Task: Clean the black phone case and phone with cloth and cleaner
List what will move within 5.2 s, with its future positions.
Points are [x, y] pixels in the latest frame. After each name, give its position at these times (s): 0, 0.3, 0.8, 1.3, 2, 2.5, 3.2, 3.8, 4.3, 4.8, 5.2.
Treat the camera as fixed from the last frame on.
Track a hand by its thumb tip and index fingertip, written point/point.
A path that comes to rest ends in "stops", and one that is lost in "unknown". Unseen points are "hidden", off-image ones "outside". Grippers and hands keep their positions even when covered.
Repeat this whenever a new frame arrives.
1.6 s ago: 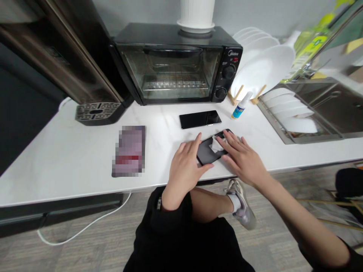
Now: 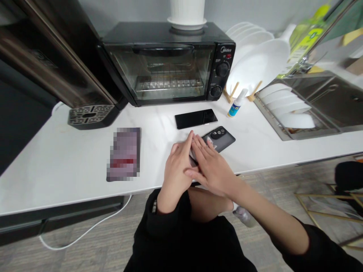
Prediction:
gray cleaning cloth: [201, 148] [206, 150] [200, 148] [194, 154] [199, 149] [214, 130] [200, 145] [199, 144] [209, 141] [219, 128] [201, 148]
left hand: [197, 160]/[194, 131] [204, 163]/[195, 131] [199, 161]/[193, 132] [198, 161]/[192, 131] [197, 161]/[193, 131] [200, 161]/[196, 131] [199, 161]/[195, 132] [199, 162]/[196, 133] [200, 162]/[196, 132] [204, 164]/[196, 132] [200, 163]/[196, 133]
right hand: [187, 171]/[192, 139] [213, 173]/[209, 146] [192, 173]/[192, 142] [193, 174]/[191, 144] [193, 178]/[190, 146] [205, 151]/[212, 126] [192, 174]/[196, 140] [189, 174]/[194, 139] [198, 157]/[203, 131] [214, 144]/[220, 123] [200, 169]/[201, 139]

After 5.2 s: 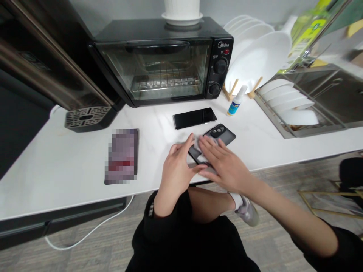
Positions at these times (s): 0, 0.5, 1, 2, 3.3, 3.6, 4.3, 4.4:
black phone case: [213, 142] [208, 144] [209, 146] [209, 145] [215, 144] [229, 148] [234, 143] [234, 143]
gray cleaning cloth: [200, 148] [211, 138] [214, 132] [214, 134] [194, 157] [214, 156] [220, 138] [218, 139]
left hand: [200, 163]/[194, 133] [202, 164]/[194, 133] [203, 165]/[195, 133] [203, 163]/[194, 131] [197, 165]/[195, 134] [198, 163]/[200, 144] [186, 129]/[181, 114] [186, 129]/[182, 116]
right hand: [199, 170]/[200, 139] [204, 158]/[205, 132] [204, 154]/[210, 127] [210, 160]/[208, 134] [206, 187]/[199, 155] [235, 160]/[221, 155] [232, 139]/[221, 137] [231, 139]/[221, 138]

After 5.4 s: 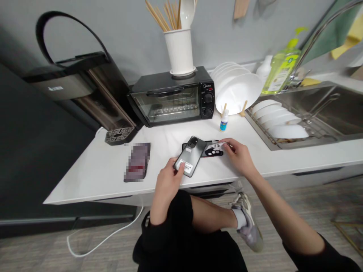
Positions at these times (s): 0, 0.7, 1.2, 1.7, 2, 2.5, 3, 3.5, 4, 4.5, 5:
smartphone with gray back: [191, 155] [190, 158] [191, 158] [190, 161] [187, 162] [188, 163] [189, 161] [188, 163] [191, 155] [193, 155] [186, 163]
gray cleaning cloth: [215, 147] [192, 140] [198, 142] [195, 155] [188, 153] [190, 149] [195, 146] [195, 150] [188, 167] [182, 169] [188, 151]
left hand: [183, 163]/[179, 161] [192, 173]/[181, 159] [192, 173]/[180, 160] [191, 173]/[180, 160] [189, 173]/[179, 161] [190, 172]/[180, 161] [191, 172]/[180, 160] [191, 173]/[180, 159] [188, 173]/[180, 159] stops
right hand: [223, 144]/[218, 143] [197, 146]/[194, 141] [201, 159]/[197, 144] [200, 175]/[194, 154] [188, 176]/[185, 153] [193, 163]/[191, 146] [197, 158]/[197, 143] [199, 164]/[197, 148] [197, 179]/[190, 164] [188, 184]/[180, 170] [186, 165]/[185, 151]

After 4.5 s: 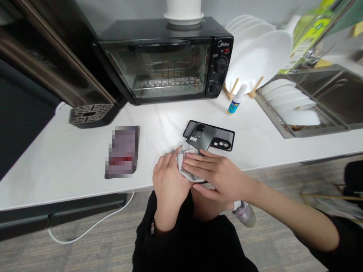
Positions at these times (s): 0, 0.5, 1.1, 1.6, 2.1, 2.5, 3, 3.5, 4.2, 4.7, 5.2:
smartphone with gray back: [199, 144] [190, 153] [190, 154] [194, 151] [192, 154] [196, 143] [197, 142] [191, 151] [197, 142] [190, 152] [191, 149]
gray cleaning cloth: [187, 162] [193, 138] [194, 137] [200, 130] [204, 141] [186, 163] [185, 157] [192, 130] [184, 158] [190, 132] [196, 127]
left hand: [189, 164]/[182, 150] [192, 164]/[181, 150] [193, 164]/[181, 151] [196, 165]/[181, 149] [196, 165]/[182, 149] [194, 165]/[182, 158] [193, 164]/[182, 157] [195, 164]/[180, 150] [193, 165]/[181, 156] [194, 164]/[180, 150] [194, 165]/[180, 149]
right hand: [196, 181]/[184, 163] [191, 157]/[188, 138] [193, 156]/[189, 136] [201, 146]/[202, 127] [206, 157]/[202, 136] [188, 195]/[181, 158] [187, 187]/[180, 151] [192, 162]/[190, 133] [190, 194]/[180, 153] [191, 168]/[187, 133] [196, 159]/[194, 129]

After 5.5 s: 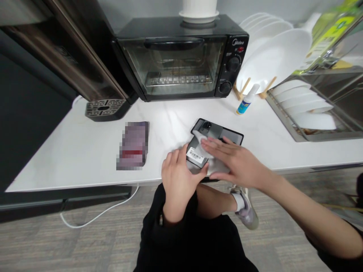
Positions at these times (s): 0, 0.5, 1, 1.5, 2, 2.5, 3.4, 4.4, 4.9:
smartphone with gray back: [199, 148] [204, 143] [204, 140] [197, 150] [200, 147] [200, 148] [203, 141] [200, 142] [207, 151]
gray cleaning cloth: [208, 148] [194, 158] [194, 149] [198, 136] [208, 123] [210, 127] [192, 156] [227, 130] [232, 126]
left hand: [201, 163]/[189, 149] [200, 164]/[189, 153] [199, 164]/[189, 150] [199, 162]/[187, 148] [200, 162]/[187, 146] [202, 163]/[187, 146] [193, 160]/[186, 148] [189, 160]/[185, 144] [193, 162]/[192, 148]
right hand: [206, 187]/[196, 150] [199, 202]/[189, 156] [193, 194]/[186, 147] [195, 175]/[192, 139] [201, 149]/[203, 124] [202, 158]/[204, 130] [192, 213]/[187, 160] [224, 123]/[218, 126] [240, 118]/[228, 117]

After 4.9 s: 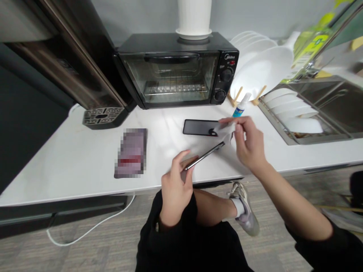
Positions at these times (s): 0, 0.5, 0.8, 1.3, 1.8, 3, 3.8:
smartphone with gray back: [204, 156] [202, 158] [214, 148] [212, 147] [209, 147] [215, 139] [194, 155]
gray cleaning cloth: [226, 131] [215, 143] [182, 172] [191, 166] [185, 167] hidden hidden
left hand: [190, 167]/[189, 154] [194, 167]/[197, 163] [189, 169]/[192, 175] [189, 170]/[191, 175] [188, 168]/[190, 172] [186, 168]/[190, 176] [191, 165]/[191, 157]
right hand: [234, 123]/[222, 122] [202, 161]/[204, 137] [184, 202]/[181, 161] [180, 202]/[181, 162] [181, 204]/[179, 164] [176, 168]/[182, 164] [191, 134]/[195, 140]

